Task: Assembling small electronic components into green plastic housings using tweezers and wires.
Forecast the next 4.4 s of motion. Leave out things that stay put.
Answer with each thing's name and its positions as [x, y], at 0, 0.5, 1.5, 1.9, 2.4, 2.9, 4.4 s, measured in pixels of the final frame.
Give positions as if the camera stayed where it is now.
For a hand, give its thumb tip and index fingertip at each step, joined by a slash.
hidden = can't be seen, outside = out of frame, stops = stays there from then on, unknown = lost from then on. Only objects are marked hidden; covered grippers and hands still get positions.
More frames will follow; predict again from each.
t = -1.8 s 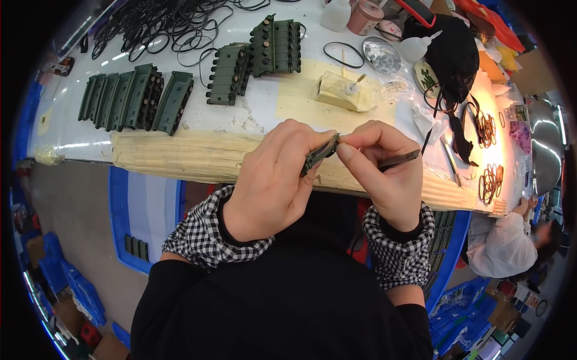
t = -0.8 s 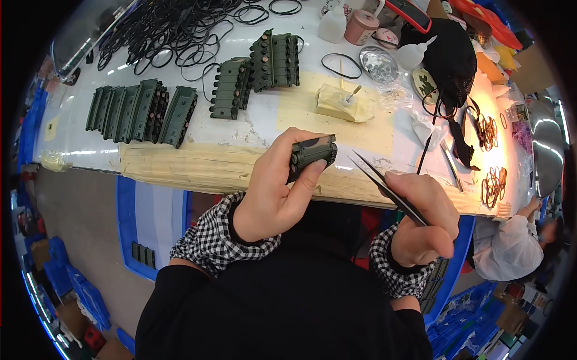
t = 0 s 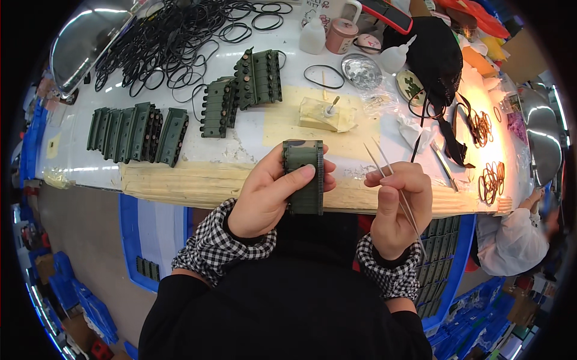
green model tank hull: [304, 176] [298, 176] [290, 186] [321, 194] [275, 190] [278, 193] [281, 192]
metal tweezers: [399, 193] [499, 163] [503, 135] [417, 174] [402, 164] [399, 162] [382, 177]
black rubber track loop: hidden hidden [498, 119] [382, 163] [338, 175] [332, 175] [331, 168]
left hand: [304, 167]/[317, 148] [310, 180]/[307, 146] [295, 192]/[307, 160] [327, 217]/[353, 173] [272, 191]/[309, 142] [282, 205]/[313, 156] [288, 210]/[311, 148]
right hand: [377, 186]/[384, 177] [492, 149]/[491, 150] [501, 129]/[503, 130] [395, 148]/[398, 139] [356, 162]/[348, 169] [359, 152]/[347, 155] [337, 178]/[331, 180]

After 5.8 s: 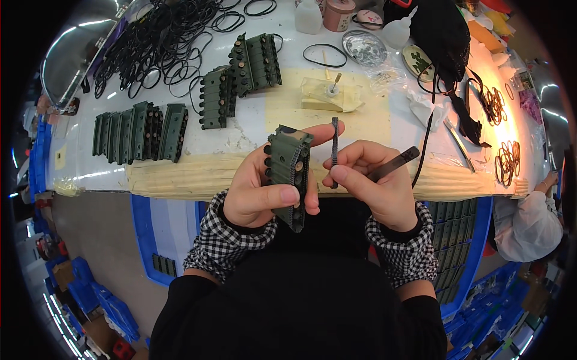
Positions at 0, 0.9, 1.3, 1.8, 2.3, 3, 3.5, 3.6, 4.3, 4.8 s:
green model tank hull: [288, 175] [291, 172] [291, 172] [294, 169] [319, 156] [312, 153] [309, 152] [309, 152] [315, 180] [310, 187]
metal tweezers: [389, 166] [392, 167] [394, 168] [394, 165] [383, 166] [382, 157] [368, 154] [364, 156] [386, 158] [381, 164]
black rubber track loop: [334, 153] [336, 151] [335, 150] [336, 148] [327, 134] [326, 133] [330, 127] [330, 128] [330, 169] [330, 175]
left hand: [297, 190]/[324, 131] [299, 184]/[325, 129] [296, 182]/[325, 127] [300, 174]/[323, 126] [324, 169]/[313, 122] [323, 173]/[292, 115] [320, 170]/[291, 114] [319, 170]/[291, 113] [308, 187]/[326, 144] [313, 165]/[332, 155]
right hand: [335, 172]/[332, 166] [339, 171]/[332, 160] [336, 175]/[331, 159] [341, 168]/[335, 152] [331, 151]/[334, 147] [332, 148]/[336, 148] [324, 153]/[333, 149] [323, 159]/[332, 152] [331, 143]/[327, 127] [331, 151]/[328, 138]

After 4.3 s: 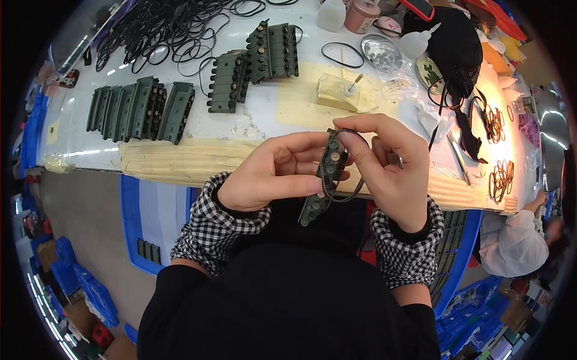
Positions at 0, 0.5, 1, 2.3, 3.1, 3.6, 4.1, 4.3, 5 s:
green model tank hull: [325, 176] [320, 183] [319, 179] [310, 162] [310, 150] stops
metal tweezers: [399, 162] [393, 168] [383, 182] [357, 215] [352, 210] [330, 241] [365, 192] [357, 185] [361, 189]
black rubber track loop: [343, 166] [341, 173] [342, 172] [329, 159] [315, 152] stops
left hand: [319, 182]/[338, 141] [326, 161]/[342, 153] [328, 154]/[343, 147] [313, 137]/[313, 124] [306, 124]/[305, 113] [307, 122]/[307, 110] [307, 130]/[306, 113] [302, 130]/[301, 112] [300, 127]/[293, 101]
right hand: [347, 141]/[345, 125] [346, 149]/[344, 136] [344, 154]/[344, 141] [344, 177]/[337, 171] [321, 191]/[327, 182] [319, 197]/[321, 193] [323, 184]/[322, 187] [323, 184]/[324, 191] [321, 182]/[322, 183]

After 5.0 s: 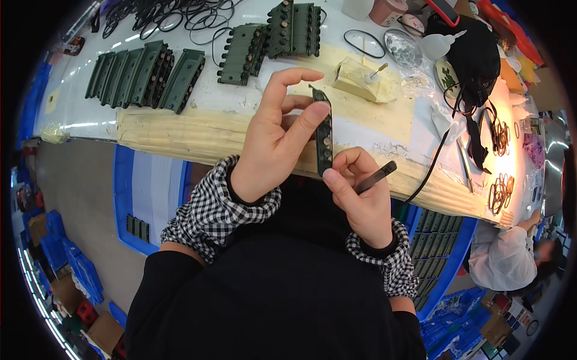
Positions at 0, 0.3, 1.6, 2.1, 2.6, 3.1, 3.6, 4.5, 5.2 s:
green model tank hull: [323, 135] [330, 159] [323, 142] [315, 147] [296, 154] [285, 170] [294, 169] [300, 122] [299, 122]
metal tweezers: [371, 180] [411, 169] [388, 166] [387, 172] [366, 170] [363, 181] [367, 185] [452, 90] [450, 109]
black rubber track loop: [326, 137] [333, 161] [325, 148] [317, 153] [297, 160] [287, 176] [295, 176] [299, 129] [296, 129]
white glue squeeze bottle: [437, 46] [437, 46] [437, 46] [437, 46] [437, 46] [437, 46] [437, 46] [437, 46] [446, 89]
left hand: [317, 107]/[312, 80] [333, 141]/[335, 113] [321, 152]/[328, 127] [313, 155]/[317, 133] [299, 163]/[296, 141] [293, 177]/[287, 161] [299, 176]/[295, 162] [304, 135]/[299, 113] [299, 134]/[296, 112]
right hand: [331, 168]/[331, 169] [367, 145]/[358, 130] [347, 149]/[345, 135] [340, 155]/[338, 138] [318, 159]/[316, 144] [312, 177]/[310, 163] [320, 176]/[317, 161] [452, 61]/[467, 57] [435, 92]/[449, 85]

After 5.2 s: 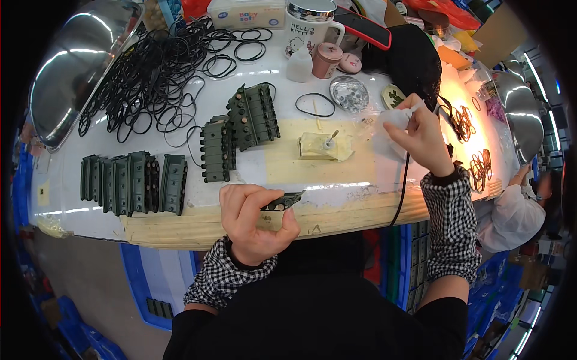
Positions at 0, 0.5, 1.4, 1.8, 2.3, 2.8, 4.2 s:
green model tank hull: [281, 202] [280, 200] [281, 201] [281, 202] [282, 202] [280, 199] [299, 206]
metal tweezers: [405, 133] [402, 165] [395, 160] [396, 161] [410, 144] [391, 72] [358, 226]
black rubber track loop: [280, 208] [279, 206] [281, 207] [282, 208] [282, 208] [280, 205] [300, 211]
white glue squeeze bottle: [396, 119] [393, 153] [383, 145] [386, 144] [402, 131] [380, 72] [379, 80]
right hand: [388, 123]/[398, 111] [377, 164]/[383, 148] [392, 153]/[394, 134] [400, 154]/[392, 130] [397, 146]/[400, 124] [372, 78]/[384, 72] [318, 209]/[313, 187]

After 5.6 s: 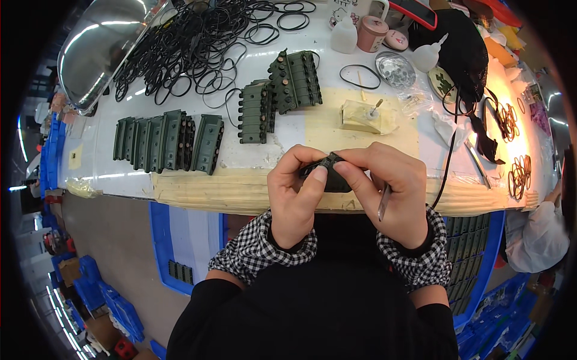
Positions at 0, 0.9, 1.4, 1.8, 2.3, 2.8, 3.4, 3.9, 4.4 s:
green model tank hull: [330, 174] [322, 154] [330, 155] [332, 155] [332, 156] [334, 157] [335, 157] [324, 155] [340, 166]
metal tweezers: [385, 200] [402, 119] [423, 159] [417, 161] [420, 158] [425, 144] [415, 166] [415, 137] [432, 179]
black rubber track loop: [316, 166] [322, 160] [330, 162] [332, 162] [332, 162] [333, 163] [335, 164] [322, 159] hidden
thin glue applicator needle: [377, 105] [379, 102] [366, 140] [357, 145] [362, 140] [386, 109] [363, 141] [380, 111] [376, 137]
left hand: [322, 170]/[325, 161] [323, 163]/[316, 145] [333, 163]/[324, 147] [328, 165]/[326, 146] [329, 166]/[324, 147] [336, 166]/[327, 150] [331, 167]/[328, 149] [330, 163]/[318, 145] [323, 148]/[338, 150]
right hand: [342, 169]/[346, 159] [385, 111]/[388, 100] [383, 127]/[375, 125] [374, 134]/[369, 130] [380, 127]/[373, 127] [398, 110]/[401, 108] [374, 134]/[370, 131] [392, 107]/[397, 105] [386, 137]/[380, 126]

